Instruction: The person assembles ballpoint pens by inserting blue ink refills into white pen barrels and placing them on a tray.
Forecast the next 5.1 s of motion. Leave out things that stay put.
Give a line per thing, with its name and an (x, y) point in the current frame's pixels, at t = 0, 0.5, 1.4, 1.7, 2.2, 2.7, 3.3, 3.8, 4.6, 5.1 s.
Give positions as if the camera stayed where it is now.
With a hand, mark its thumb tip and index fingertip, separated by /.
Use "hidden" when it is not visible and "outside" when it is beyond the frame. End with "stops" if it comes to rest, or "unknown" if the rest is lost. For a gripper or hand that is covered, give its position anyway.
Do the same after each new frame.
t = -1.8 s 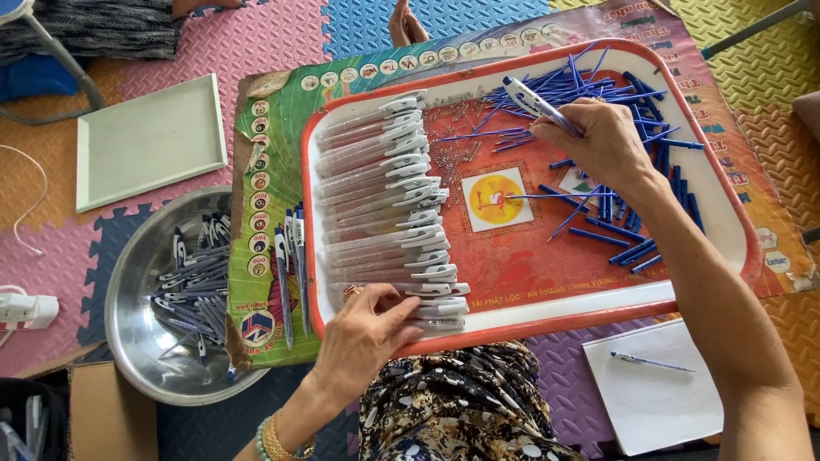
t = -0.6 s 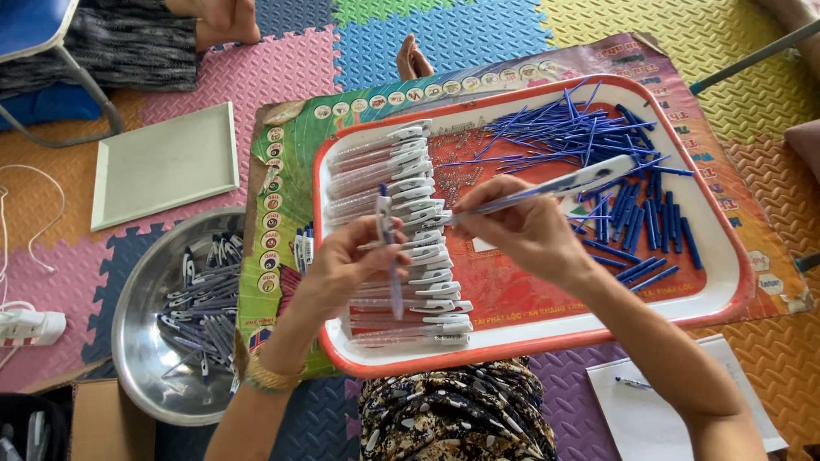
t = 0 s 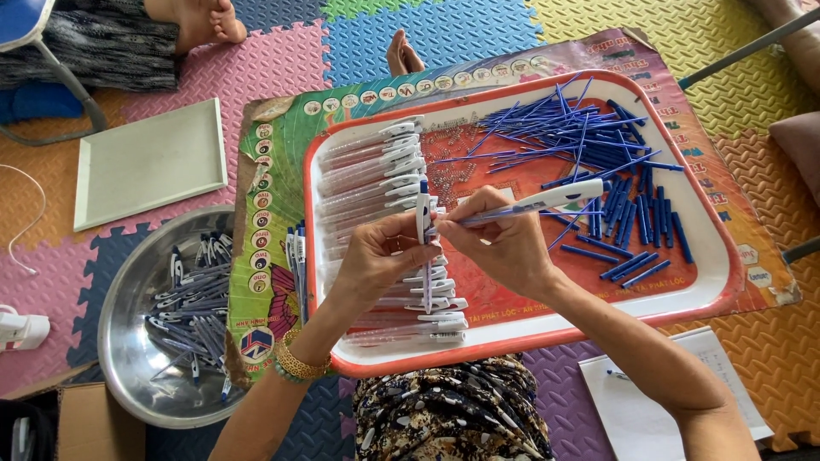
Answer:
white and blue ballpoint pen: (523, 206) (498, 268) (590, 93) (583, 135) (522, 149) (576, 137) (597, 123) (574, 125) (559, 178) (530, 117)
pen with clear and white barrel: (425, 246) (424, 251) (424, 250) (425, 221) (430, 185) (381, 164) (442, 178) (392, 312) (389, 329) (389, 329)
thin blue ink refill: hidden hidden hidden hidden (495, 199) (498, 166) hidden hidden hidden hidden
left hand: (442, 255)/(437, 215) (448, 249)/(443, 221) (445, 250)/(451, 211) (440, 224)/(455, 208) (458, 194)/(459, 200) (392, 169)/(409, 167) (460, 180)/(460, 184) (415, 327)/(423, 290) (277, 301)/(263, 273) (277, 299)/(266, 276)
right hand: (444, 227)/(450, 216) (447, 228)/(443, 229) (572, 121)/(578, 145) (571, 160)/(572, 163) (493, 179)/(476, 194) (549, 167)/(541, 169) (593, 145)/(598, 153) (578, 139)/(589, 150) (578, 196)/(581, 189) (538, 129)/(558, 136)

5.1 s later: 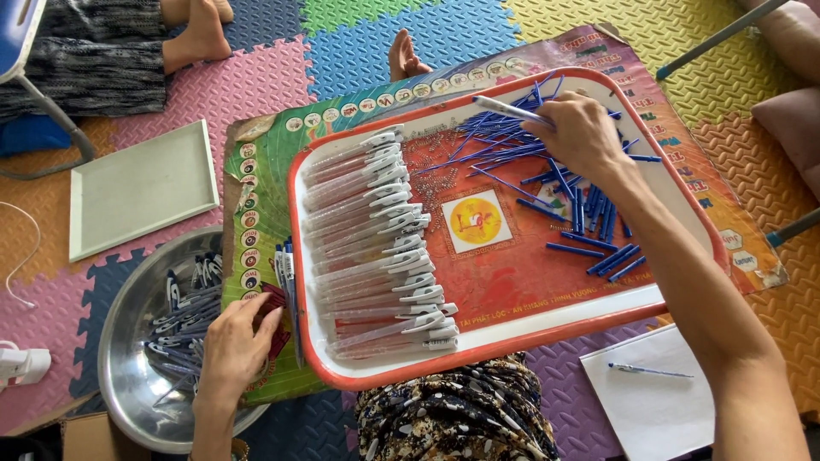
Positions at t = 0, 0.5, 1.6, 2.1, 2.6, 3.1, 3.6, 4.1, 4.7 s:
white and blue ballpoint pen: (515, 113) (481, 117) (477, 208) (465, 209) (468, 212) (472, 277) (459, 139) (579, 96) (484, 172)
pen with clear and white barrel: (291, 301) (285, 301) (333, 273) (377, 274) (386, 268) (387, 268) (410, 297) (390, 278) (384, 214)
left hand: (278, 313)/(265, 291) (287, 316)/(277, 291) (336, 284)/(344, 257) (380, 279)/(388, 241) (393, 273)/(390, 231) (393, 271)/(395, 231) (420, 303)/(427, 245) (402, 277)/(411, 234) (409, 219)/(414, 221)
right hand: (524, 124)/(544, 129) (500, 126)/(506, 117) (409, 256)/(404, 240) (404, 245)/(406, 230) (401, 244)/(405, 231) (402, 260)/(403, 264) (450, 178)/(447, 201) (550, 134)/(558, 126) (470, 203)/(458, 212)

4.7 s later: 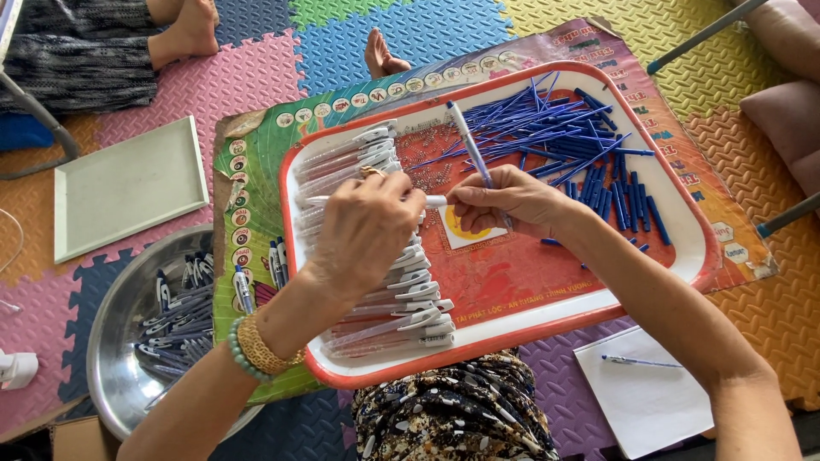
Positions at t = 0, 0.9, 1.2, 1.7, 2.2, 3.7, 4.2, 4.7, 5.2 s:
white and blue ballpoint pen: (477, 160) (515, 137) (523, 140) (520, 151) (563, 102) (478, 209) (473, 220) (472, 221) (482, 241)
pen with clear and white barrel: (378, 201) (371, 191) (343, 178) (360, 224) hidden hidden hidden hidden hidden
pen with clear and white barrel: (247, 305) (247, 305) (247, 305) (247, 305) (247, 305) (356, 276) (383, 273) (386, 269) (387, 268)
left hand: (403, 206)/(408, 209) (367, 199)/(390, 203) (347, 186)/(369, 188) (379, 242)/(384, 218) (433, 193)/(434, 188) (356, 275)/(357, 230) (385, 272)/(393, 233) (388, 269)/(393, 232) (394, 262)/(398, 229)
right hand: (463, 191)/(451, 201) (498, 183)/(491, 187) (524, 159)/(527, 166) (517, 170)/(527, 187) (554, 131)/(553, 136) (399, 240)/(402, 230) (399, 242)/(407, 232) (400, 245)/(408, 235) (400, 239)/(410, 244)

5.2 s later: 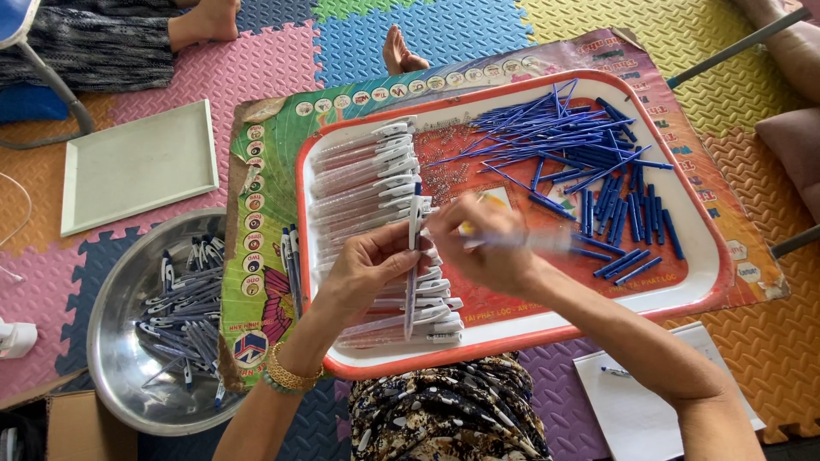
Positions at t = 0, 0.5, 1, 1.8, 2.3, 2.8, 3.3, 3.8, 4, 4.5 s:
white and blue ballpoint pen: (512, 239) (516, 97) (609, 142) (533, 119) (661, 68) (612, 86) (619, 124) (517, 196) (507, 199) (500, 199)
pen with clear and white barrel: (413, 260) (425, 299) (416, 293) (379, 192) (374, 222) hidden hidden hidden hidden hidden
pen with clear and white barrel: (290, 269) (290, 269) (290, 269) hidden hidden (288, 276) (249, 265) (396, 260) (407, 260) (411, 258)
left hand: (420, 255)/(425, 223) (432, 292)/(444, 231) (431, 282)/(452, 223) (399, 200)/(408, 202) (368, 239)/(374, 218) (289, 269)/(274, 242) (255, 266)/(237, 221) (396, 251)/(402, 215) (405, 250)/(417, 215) (414, 258)/(423, 222)
right hand: (430, 232)/(439, 238) (491, 133)/(488, 165) (605, 164)/(607, 165) (522, 136)/(520, 144) (621, 96)/(607, 107) (597, 112)/(589, 114) (576, 131)/(553, 159) (436, 224)/(442, 208) (436, 229)/(443, 213) (435, 229)/(440, 215)

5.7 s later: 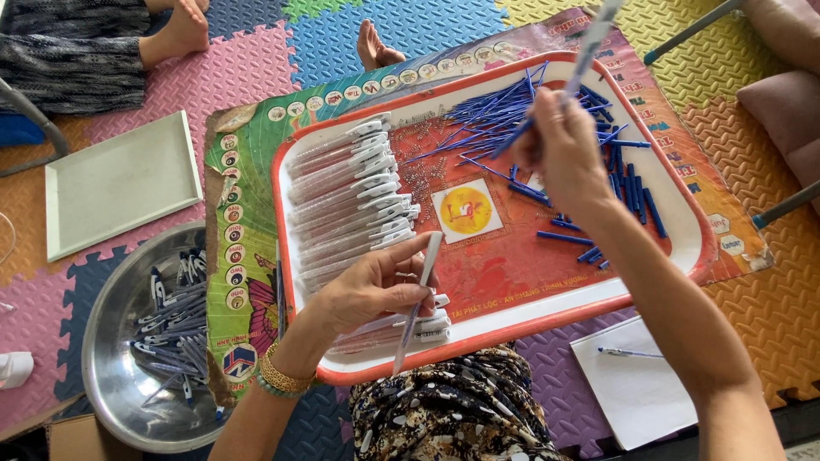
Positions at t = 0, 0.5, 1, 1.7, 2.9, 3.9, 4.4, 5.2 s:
white and blue ballpoint pen: (587, 54) (567, 145) (525, 131) (494, 156) (479, 171) (500, 82) (529, 93) (504, 133)
pen with clear and white barrel: (416, 302) (402, 222) (359, 196) (344, 204) hidden hidden hidden hidden
pen with clear and white barrel: (281, 292) (281, 292) (281, 292) (281, 292) (281, 292) (281, 292) (281, 292) (259, 319)
pile of blue ink refills: (512, 115) (512, 115) (512, 115) (512, 115) (512, 115) (532, 117) (535, 119) (510, 142)
left hand: (421, 293)/(437, 237) (419, 228)/(434, 216) (375, 202)/(394, 195) (390, 215)/(390, 195) (433, 158)/(430, 153) (540, 140)/(499, 91) (526, 153)/(495, 94) (270, 314)/(259, 276)
right hand: (542, 95)/(532, 119) (533, 160)/(520, 165) (500, 180)/(490, 185) (488, 174)/(506, 183) (498, 175)/(494, 162) (520, 85)/(524, 81) (544, 105)/(556, 97) (515, 140)/(504, 122)

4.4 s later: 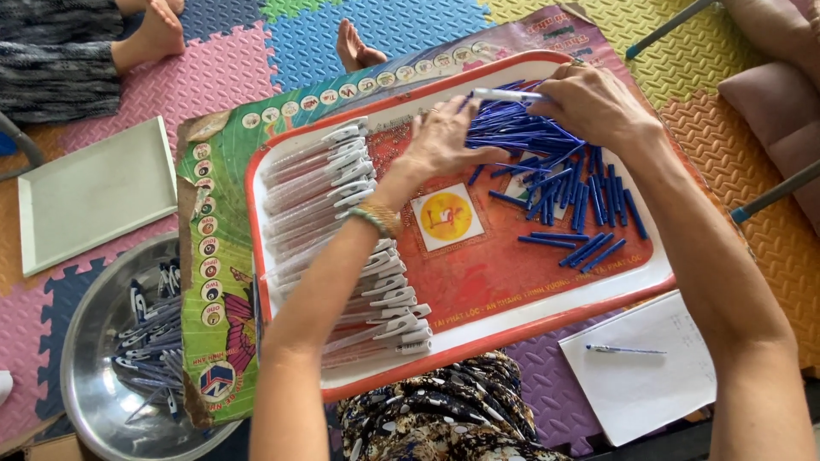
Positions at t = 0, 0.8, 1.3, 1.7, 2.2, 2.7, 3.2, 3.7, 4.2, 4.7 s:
white and blue ballpoint pen: (512, 97) (487, 139) (528, 183) (476, 244) (470, 244) (462, 185) (548, 76) (493, 156) (474, 148) (464, 189)
pen with clear and white barrel: (258, 314) (243, 334) (260, 310) (371, 286) (373, 287) (375, 291) (388, 336) (363, 231) (322, 197) (299, 232)
blue pen plunger tube: hidden hidden hidden hidden hidden (392, 218) (476, 168) hidden hidden hidden
pile of blue ink refills: (519, 124) (494, 149) stops
left hand: (511, 158)/(479, 98) (255, 328)/(243, 289) (277, 295)/(275, 271) (384, 285)/(383, 243) (391, 284)/(385, 244) (389, 287)/(394, 246) (401, 328)/(413, 251) (379, 232)/(396, 223) (349, 203)/(362, 207) (300, 243)/(314, 233)
right hand: (528, 109)/(540, 101) (500, 146)/(488, 128) (441, 222)/(455, 250) (383, 265)/(393, 251) (383, 266)/(391, 259) (416, 214)/(403, 211) (498, 130)/(492, 159) (480, 197)/(466, 190) (469, 197)/(461, 195) (505, 180)/(490, 174)

